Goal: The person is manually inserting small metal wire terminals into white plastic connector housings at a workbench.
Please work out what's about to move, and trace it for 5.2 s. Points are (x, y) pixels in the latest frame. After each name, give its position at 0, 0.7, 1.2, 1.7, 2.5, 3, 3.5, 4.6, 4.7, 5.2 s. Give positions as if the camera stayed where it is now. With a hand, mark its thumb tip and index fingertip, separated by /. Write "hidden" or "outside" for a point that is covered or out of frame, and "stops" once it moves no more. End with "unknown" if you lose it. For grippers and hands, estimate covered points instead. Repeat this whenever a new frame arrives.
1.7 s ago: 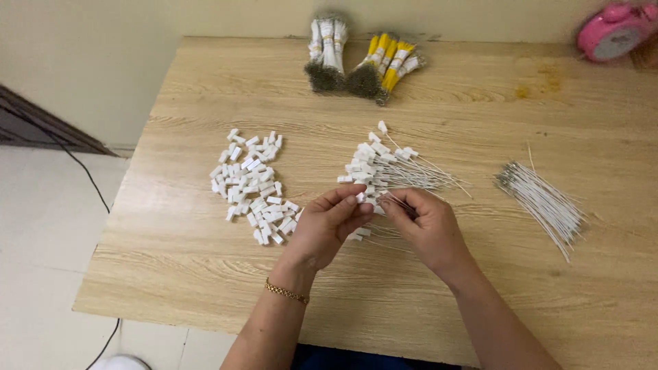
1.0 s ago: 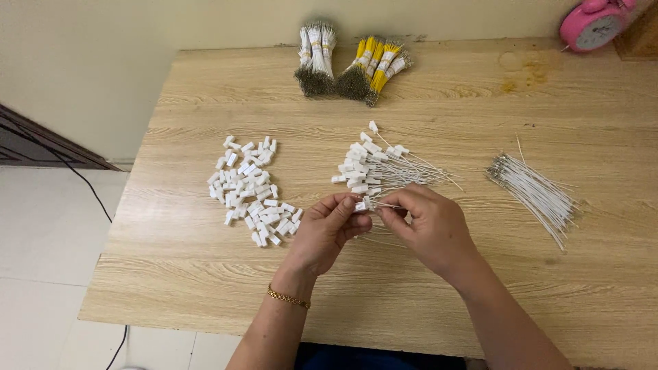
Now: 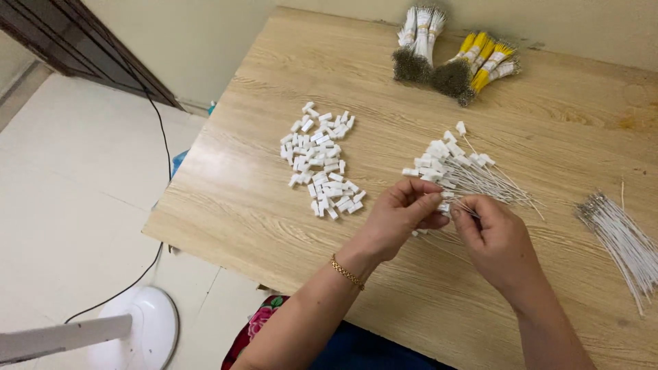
small bunch of white wires with metal terminals: (467, 209) (466, 206) (464, 203) (464, 207) (461, 211) (471, 212) (475, 216) (490, 207) (488, 207) (482, 209)
left hand: (432, 195)/(434, 190) (424, 189)/(428, 184) (423, 189)/(429, 184) (427, 192)/(431, 186) (428, 193)/(431, 187) (430, 200)/(438, 193) (435, 205)/(440, 198) (433, 197)/(446, 179) (433, 196)/(444, 179) (429, 198)/(436, 190)
right hand: (456, 214)/(459, 209) (453, 210)/(459, 207) (454, 210)/(455, 202) (453, 210)/(455, 208) (448, 214)/(450, 213) (455, 215)/(453, 211) (457, 215)/(457, 218) (477, 213)/(474, 206) (473, 212)/(473, 204) (467, 217)/(472, 211)

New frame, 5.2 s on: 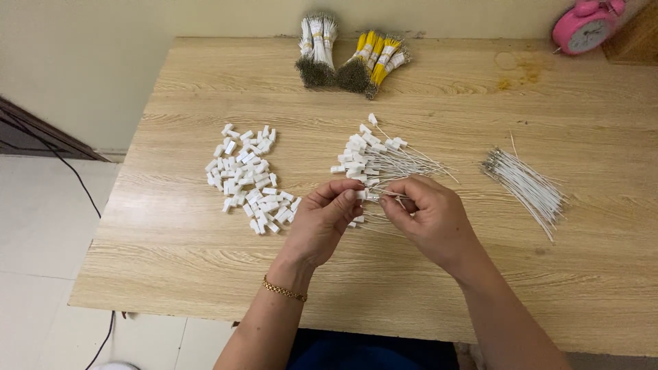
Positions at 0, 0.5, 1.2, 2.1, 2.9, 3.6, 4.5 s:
small bunch of white wires with metal terminals: (394, 194) (392, 195) (393, 189) (414, 191) (409, 200) (401, 188) (397, 191)
left hand: (350, 194)/(355, 185) (348, 191)/(356, 186) (362, 187)/(362, 184) (293, 186)/(290, 175) (293, 193)/(298, 186) (368, 196)/(372, 182) (357, 190)/(363, 179)
right hand: (382, 204)/(386, 197) (380, 202)/(380, 199) (386, 192)/(379, 189) (405, 200)/(403, 194) (391, 205)/(388, 198) (391, 191)/(390, 189) (384, 194)/(386, 189)

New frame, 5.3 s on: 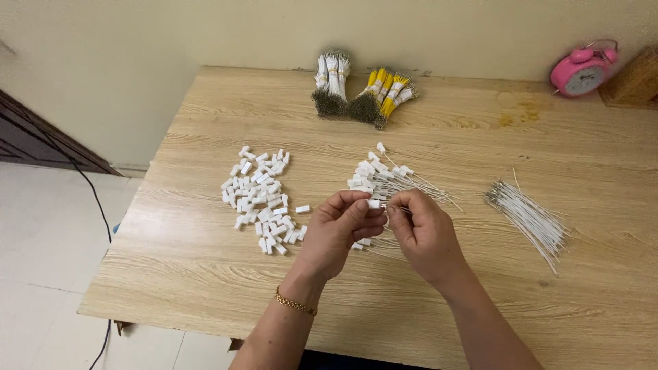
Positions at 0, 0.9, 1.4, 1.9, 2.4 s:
white plastic connector housing: (302, 209) (302, 209) (327, 199) (355, 189) (368, 194)
small bunch of white wires with metal terminals: (399, 209) (395, 211) (396, 184) (399, 197) (399, 199)
left hand: (364, 203)/(369, 198) (364, 207)/(369, 203) (305, 206)/(299, 205) (350, 187)/(352, 174) (354, 189)/(356, 184)
right hand: (388, 209)/(392, 208) (383, 212)/(386, 206) (395, 192)/(390, 188) (393, 203)/(396, 202) (395, 203)/(395, 202)

